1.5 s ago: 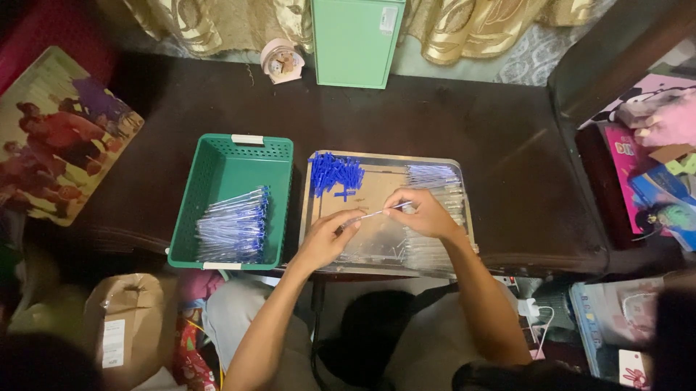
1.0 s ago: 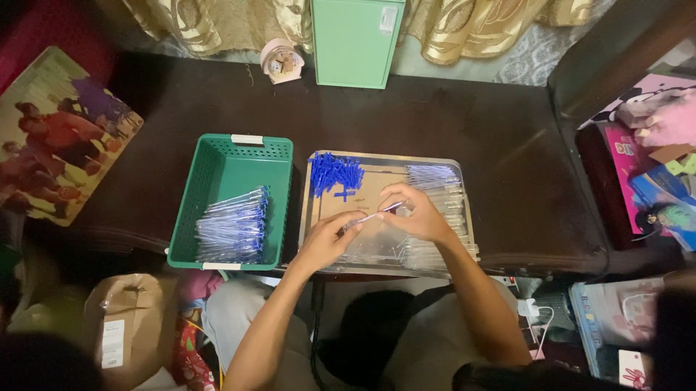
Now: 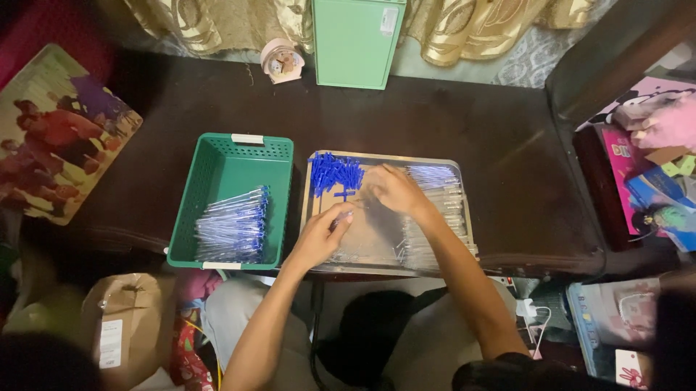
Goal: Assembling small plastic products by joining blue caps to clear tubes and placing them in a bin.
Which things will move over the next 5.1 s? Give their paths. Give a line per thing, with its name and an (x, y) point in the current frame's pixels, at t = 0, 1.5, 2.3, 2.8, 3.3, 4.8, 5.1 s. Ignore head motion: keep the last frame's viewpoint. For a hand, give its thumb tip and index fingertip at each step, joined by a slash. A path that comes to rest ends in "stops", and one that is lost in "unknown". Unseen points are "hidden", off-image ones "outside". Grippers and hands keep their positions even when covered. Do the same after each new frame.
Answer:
blue pen cap: hidden (372, 201) (369, 215) (369, 215) (368, 216) (357, 229) (358, 226)
left hand: (347, 223)/(355, 213) (347, 221)/(355, 212) (350, 226)/(356, 218) (350, 226)/(357, 218) (352, 228)/(357, 220) (351, 235)/(351, 228) (349, 229)/(351, 224)
right hand: (377, 190)/(373, 178) (371, 203)/(364, 200) (364, 215)/(359, 216) (365, 215)/(360, 216) (364, 217)/(359, 217) (351, 235)/(356, 228) (353, 229)/(357, 223)

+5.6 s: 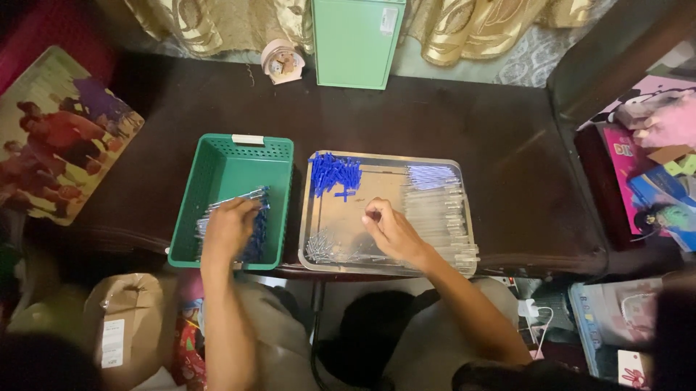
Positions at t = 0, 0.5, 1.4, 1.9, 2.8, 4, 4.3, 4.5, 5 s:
clear pen tube: hidden hidden hidden hidden hidden hidden (402, 176) (369, 183) (340, 206)
left hand: (256, 214)/(262, 211) (237, 220)/(249, 216) (231, 224)/(243, 220) (335, 211)/(343, 209) (429, 208)/(429, 196) (430, 203)/(429, 201) (386, 182)/(392, 176) (350, 199)/(358, 186) (332, 217)/(348, 202)
right hand: (365, 219)/(370, 213) (367, 217)/(369, 209) (386, 199)/(387, 194) (399, 189)/(400, 183) (438, 175)/(439, 171) (436, 175)/(437, 173) (433, 179)/(436, 175) (408, 204)/(408, 200) (397, 247)/(395, 237)

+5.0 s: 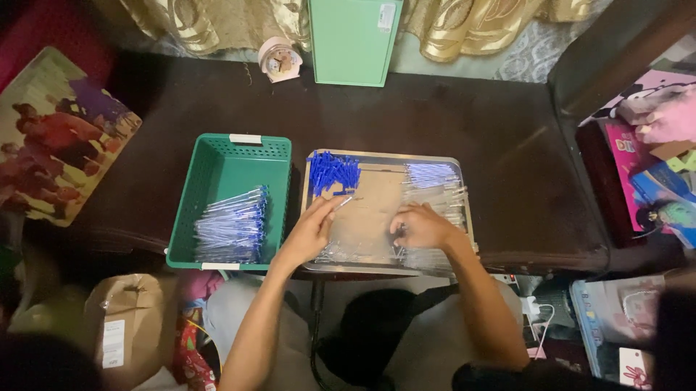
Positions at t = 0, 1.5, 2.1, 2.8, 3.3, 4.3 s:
clear pen tube: (340, 204) (354, 224) stops
left hand: (333, 216)/(348, 200) (356, 233)/(368, 219) (360, 230)/(367, 218) stops
right hand: (397, 245)/(396, 235) (385, 223)/(378, 214) (380, 220)/(373, 213) (379, 221)/(377, 217) (374, 222)/(371, 213) (432, 171)/(431, 163)

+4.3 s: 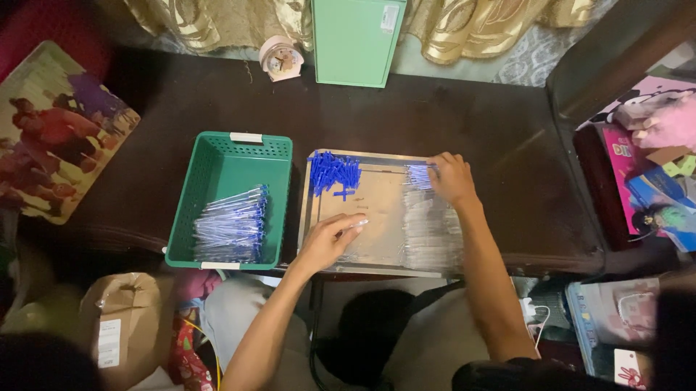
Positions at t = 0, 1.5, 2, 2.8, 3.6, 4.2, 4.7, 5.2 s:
clear pen tube: (352, 226) (348, 226) (349, 226) (349, 228) (343, 224) stops
thin ink refill: hidden (411, 197) (383, 217) (384, 219) hidden hidden hidden hidden
left hand: (360, 231)/(368, 219) (355, 227)/(363, 218) (360, 230)/(366, 221) (359, 231)/(365, 223) (352, 224)/(362, 215) (346, 219)/(353, 215) stops
right hand: (430, 172)/(429, 165) (410, 202)/(406, 195) (387, 223)/(384, 217) (385, 226)/(382, 218) (380, 211)/(378, 200) (364, 176)/(364, 172) (367, 174)/(370, 171) (375, 184)/(381, 176)

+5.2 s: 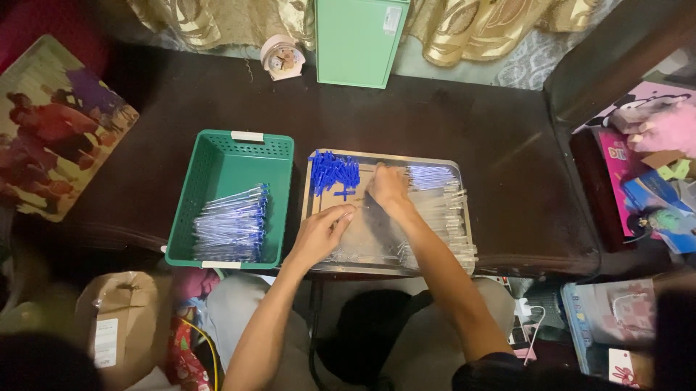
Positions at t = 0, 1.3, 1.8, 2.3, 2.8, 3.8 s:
clear pen tube: (340, 219) (347, 223) (347, 222) (351, 225) (349, 226) (277, 196)
blue pen cap: hidden (371, 211) (367, 214) (365, 220) (360, 221) (297, 191)
left hand: (349, 217)/(356, 212) (358, 227)/(364, 218) (357, 225)/(358, 218) (358, 228)/(354, 223) (358, 228)/(351, 222) (285, 200)/(290, 198)
right hand: (375, 183)/(381, 175) (380, 209)/(386, 208) (379, 210)/(384, 210) (366, 220)/(375, 219) (363, 222)/(363, 213) (378, 215)/(377, 206)

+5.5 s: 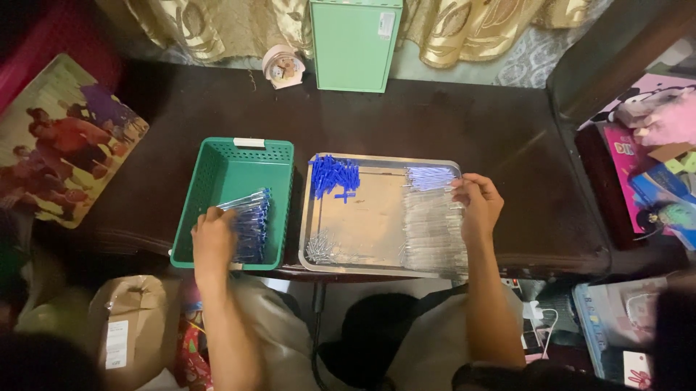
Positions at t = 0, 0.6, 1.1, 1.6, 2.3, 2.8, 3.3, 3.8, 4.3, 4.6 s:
clear pen tube: hidden hidden hidden hidden (351, 210) (340, 224) (341, 227) (349, 233) (356, 235) (352, 240)
left hand: (226, 234)/(238, 220) (264, 213)/(275, 204) (444, 232)/(441, 219) (440, 230)/(443, 225) (347, 218)/(358, 207) (345, 231)/(349, 221) (346, 235)/(351, 223) (353, 240)/(363, 226) (359, 242)/(368, 231) (357, 244)/(364, 236)
right hand: (466, 182)/(465, 177) (463, 183)/(462, 177) (470, 182)/(470, 176) (466, 181)/(465, 176) (411, 240)/(409, 231) (399, 255)/(398, 250) (396, 251)/(399, 249) (378, 240)/(376, 233) (378, 222)/(374, 219) (374, 235)/(373, 230)

